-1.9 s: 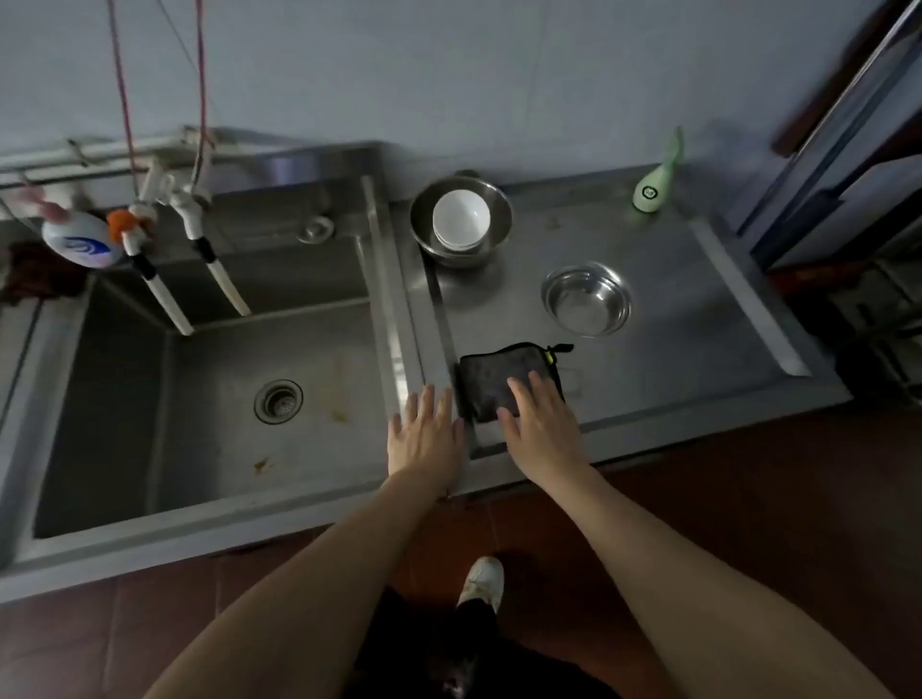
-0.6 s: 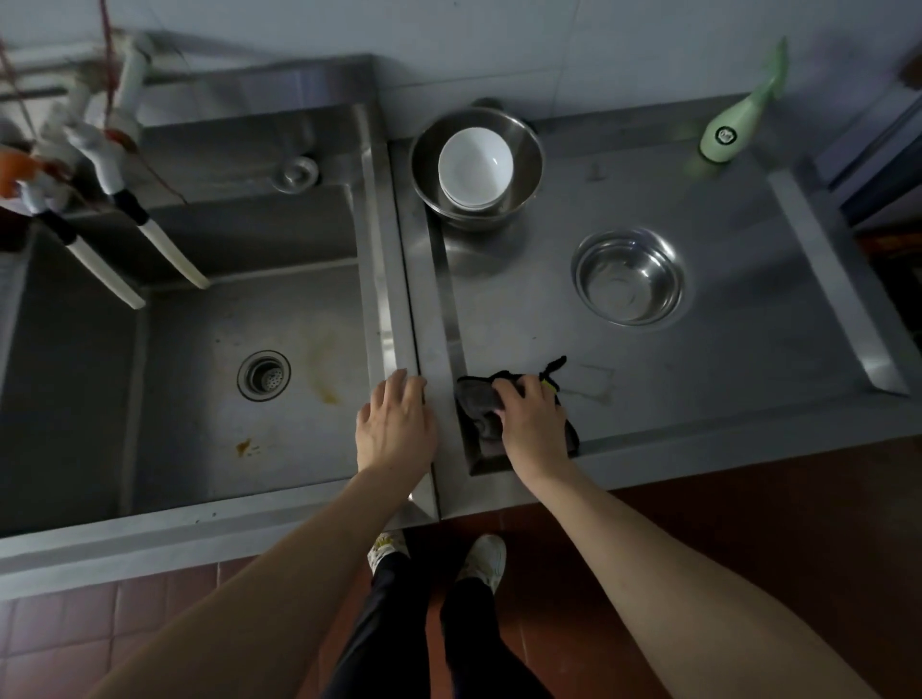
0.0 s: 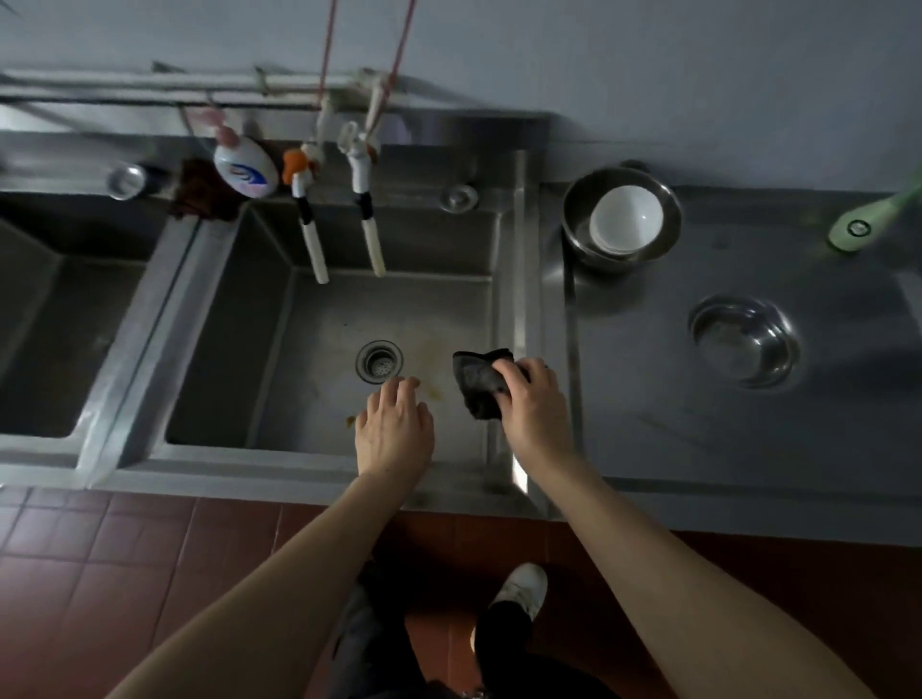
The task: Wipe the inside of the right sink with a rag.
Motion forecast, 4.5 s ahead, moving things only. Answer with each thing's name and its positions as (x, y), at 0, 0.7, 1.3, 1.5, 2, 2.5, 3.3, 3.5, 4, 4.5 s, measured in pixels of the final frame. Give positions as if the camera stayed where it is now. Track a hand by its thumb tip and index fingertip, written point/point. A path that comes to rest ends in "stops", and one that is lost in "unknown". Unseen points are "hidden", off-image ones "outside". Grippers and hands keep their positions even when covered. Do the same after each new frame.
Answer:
dark gray rag with yellow tag: (483, 380) (321, 371) (305, 341) (306, 331) (320, 332) (327, 335) (325, 289) (314, 303) (319, 292) (301, 341)
left hand: (420, 408)/(413, 384) (248, 378)/(251, 359) (228, 306)/(233, 290) (225, 287)/(231, 272) (230, 288)/(233, 275) (232, 290)/(233, 281) (231, 294)/(233, 281) (231, 295)/(234, 282) stops
right hand: (501, 396)/(501, 367) (334, 386)/(337, 362) (316, 346)/(319, 336) (315, 333)/(318, 322) (315, 346)/(321, 328) (317, 353)/(311, 332) (316, 291)/(307, 276) (305, 311)/(301, 295) (318, 296)/(310, 280) (289, 350)/(284, 336)

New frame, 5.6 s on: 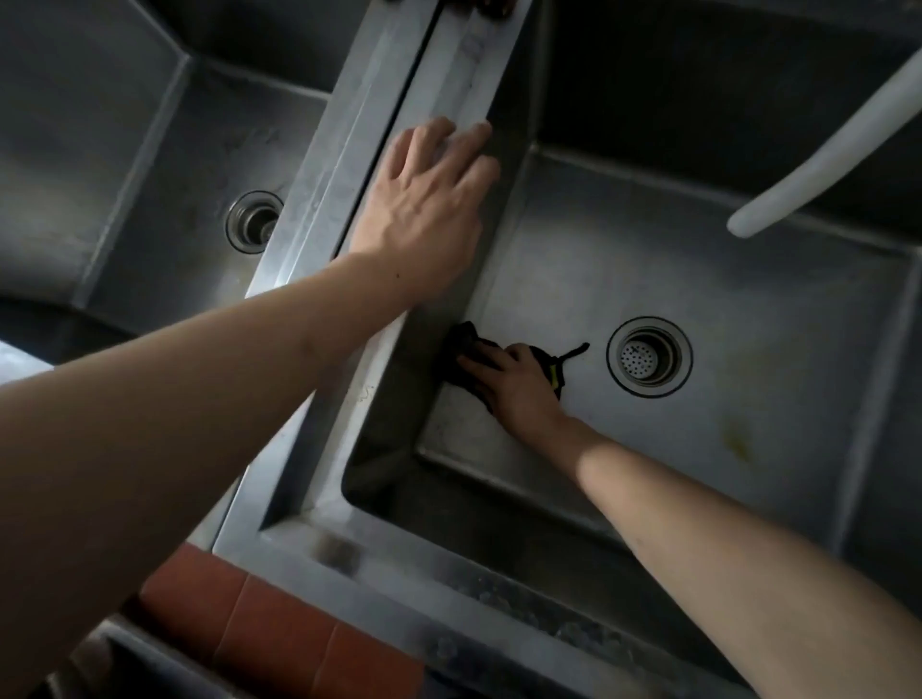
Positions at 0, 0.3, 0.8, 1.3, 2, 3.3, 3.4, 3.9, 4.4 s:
dark gray rag with yellow tag: (497, 366) (487, 439) (473, 434) (547, 408) (661, 263) (586, 252) (593, 267) (586, 272) (583, 281)
left hand: (464, 210)/(479, 173) (437, 241)/(464, 208) (436, 247)/(461, 215) (443, 255)/(472, 218) (528, 325)/(541, 305) (518, 318)/(525, 289) (519, 320)/(529, 288) (505, 349)/(514, 334) (487, 372)/(498, 354)
right hand: (473, 378)/(464, 357) (478, 460)/(448, 446) (462, 454)/(428, 443) (543, 418)/(508, 405) (670, 274)/(673, 246) (591, 257)/(576, 232) (605, 274)/(586, 251) (586, 279)/(575, 255) (589, 279)/(574, 257)

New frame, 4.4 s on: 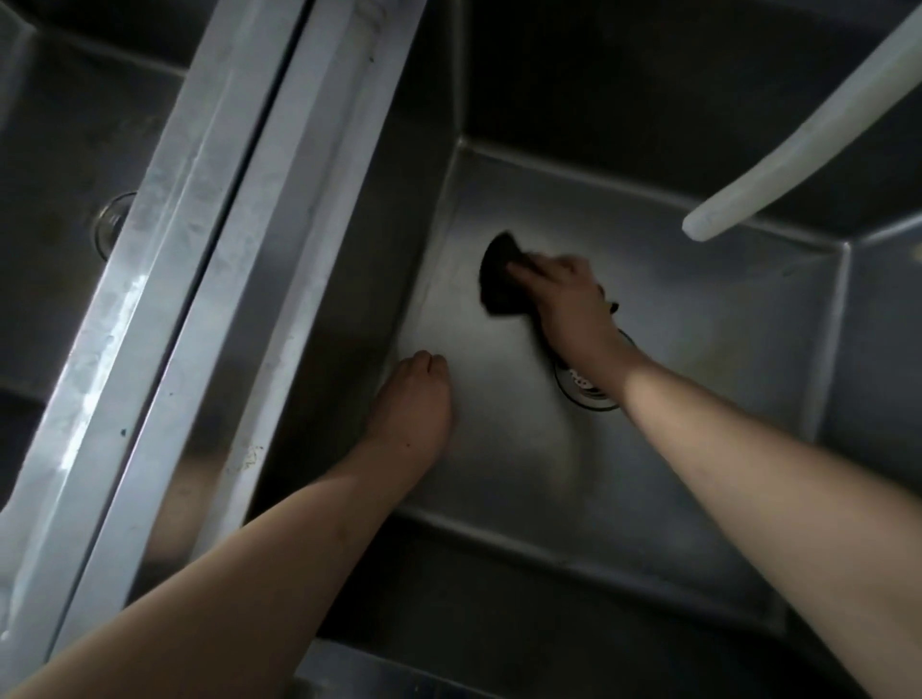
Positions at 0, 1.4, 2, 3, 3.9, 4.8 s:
dark gray rag with yellow tag: (524, 288) (491, 454) (470, 472) (633, 496) (703, 483) (696, 425)
left hand: (425, 398)/(436, 375) (398, 411)/(409, 383) (391, 425)/(400, 402) (500, 448)/(509, 421) (674, 484)/(695, 459) (687, 439)/(717, 413)
right hand: (531, 286)/(514, 262) (494, 459)/(463, 449) (478, 471)/(438, 465) (643, 504)/(605, 493) outside outside

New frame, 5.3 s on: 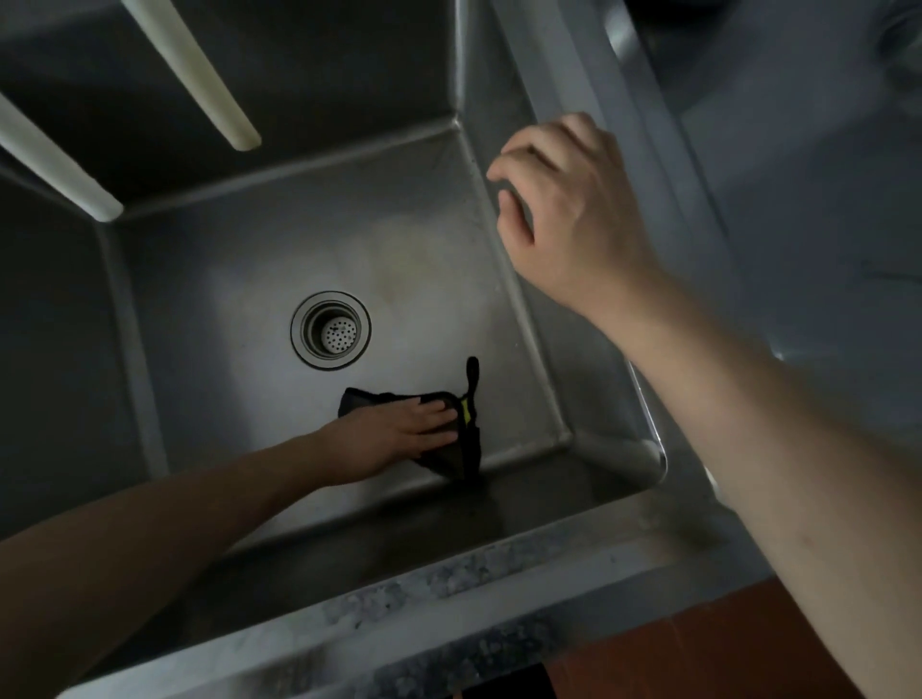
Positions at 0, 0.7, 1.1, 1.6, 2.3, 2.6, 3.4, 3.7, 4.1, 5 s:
dark gray rag with yellow tag: (429, 429) (491, 432) (498, 350) (490, 329) (466, 339) (439, 292) (318, 196) (334, 188) (426, 171) (281, 204)
left hand: (414, 441)/(453, 428) (491, 446)/(525, 429) (511, 346)/(513, 330) (504, 343)/(504, 316) (462, 352)/(478, 319) (436, 301)/(442, 273) (317, 199)/(296, 183) (335, 182)/(312, 167) (425, 173)/(420, 146) (270, 215)/(256, 193)
right hand: (515, 193)/(507, 179) (515, 182)/(508, 173) (520, 180)/(513, 178) (515, 183)/(511, 179) (510, 186)/(503, 184) (490, 121)/(485, 120) (464, 57)/(467, 68) (464, 60)/(467, 68) (509, 21)/(507, 22) (507, 12)/(522, 19)

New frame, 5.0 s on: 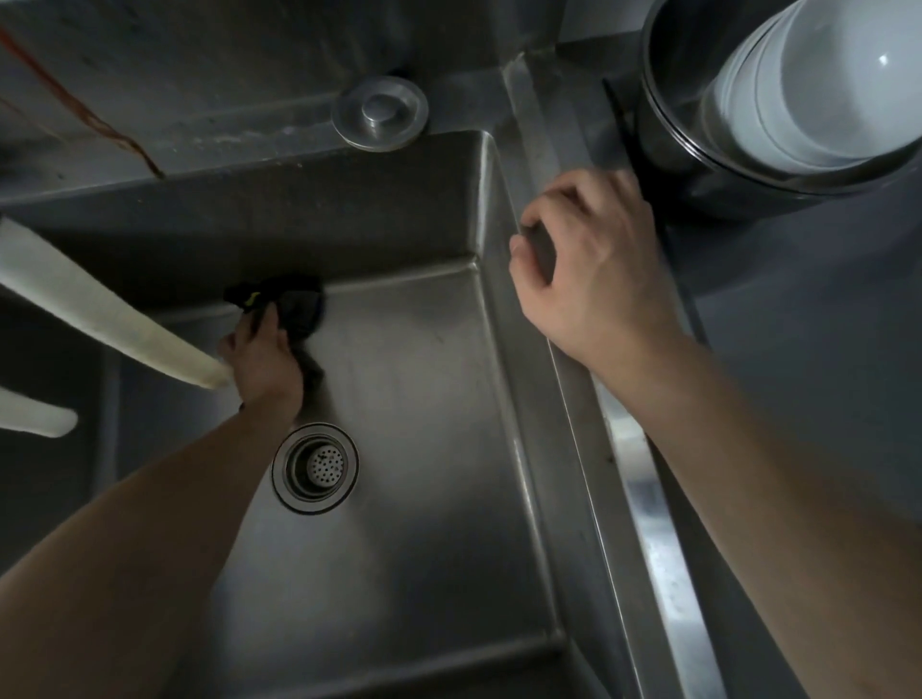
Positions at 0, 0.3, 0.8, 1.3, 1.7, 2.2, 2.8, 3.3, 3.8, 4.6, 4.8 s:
dark gray rag with yellow tag: (288, 324) (278, 327) (446, 297) (463, 368) (454, 346) (462, 351) (487, 516) (455, 640) (378, 687) (262, 595) (226, 612)
left hand: (274, 337)/(265, 312) (271, 338)/(257, 313) (443, 303)/(440, 272) (466, 387)/(476, 352) (445, 350)/(452, 320) (467, 354)/(473, 324) (482, 533)/(511, 501) (454, 645)/(489, 636) outside/(387, 664) (207, 627)/(248, 575) (159, 619)/(194, 575)
right hand: (523, 232)/(540, 232) (519, 234)/(539, 234) (529, 237)/(542, 236) (528, 235)/(540, 232) (530, 233)/(540, 232) (525, 234)/(540, 233) (523, 297)/(524, 293) (485, 471)/(478, 463) (416, 573)/(410, 561) (329, 594)/(320, 586) (274, 603)/(263, 579)

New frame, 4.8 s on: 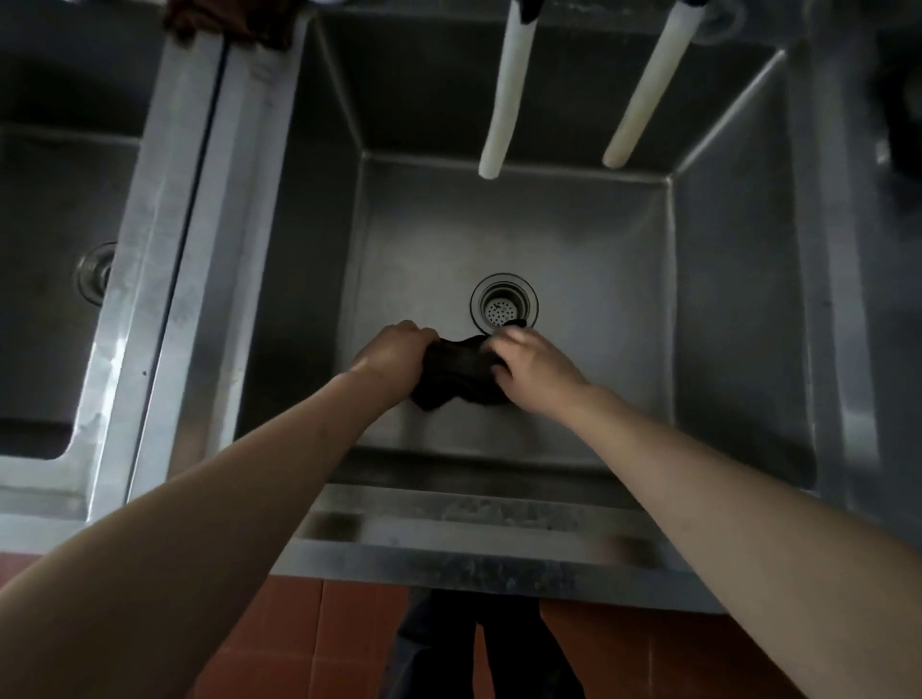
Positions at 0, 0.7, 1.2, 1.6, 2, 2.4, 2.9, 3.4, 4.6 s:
dark gray rag with yellow tag: (461, 370) (493, 425) (434, 293) (423, 300) (515, 228) (533, 215) (488, 223) (517, 212) (478, 399)
left hand: (419, 359)/(434, 343) (369, 370)/(394, 351) (359, 359)/(377, 343) (377, 337)/(392, 322) (405, 325)/(416, 308) (396, 329)/(404, 309) (396, 324)/(402, 316) (391, 324)/(401, 311) (350, 402)/(368, 378)
right hand: (502, 371)/(490, 356) (512, 425)/(472, 434) (440, 301)/(415, 275) (436, 312)/(411, 289) (518, 234)/(522, 205) (525, 217)/(542, 194) (489, 229)/(479, 200) (517, 211)/(517, 185) (478, 391)/(450, 382)

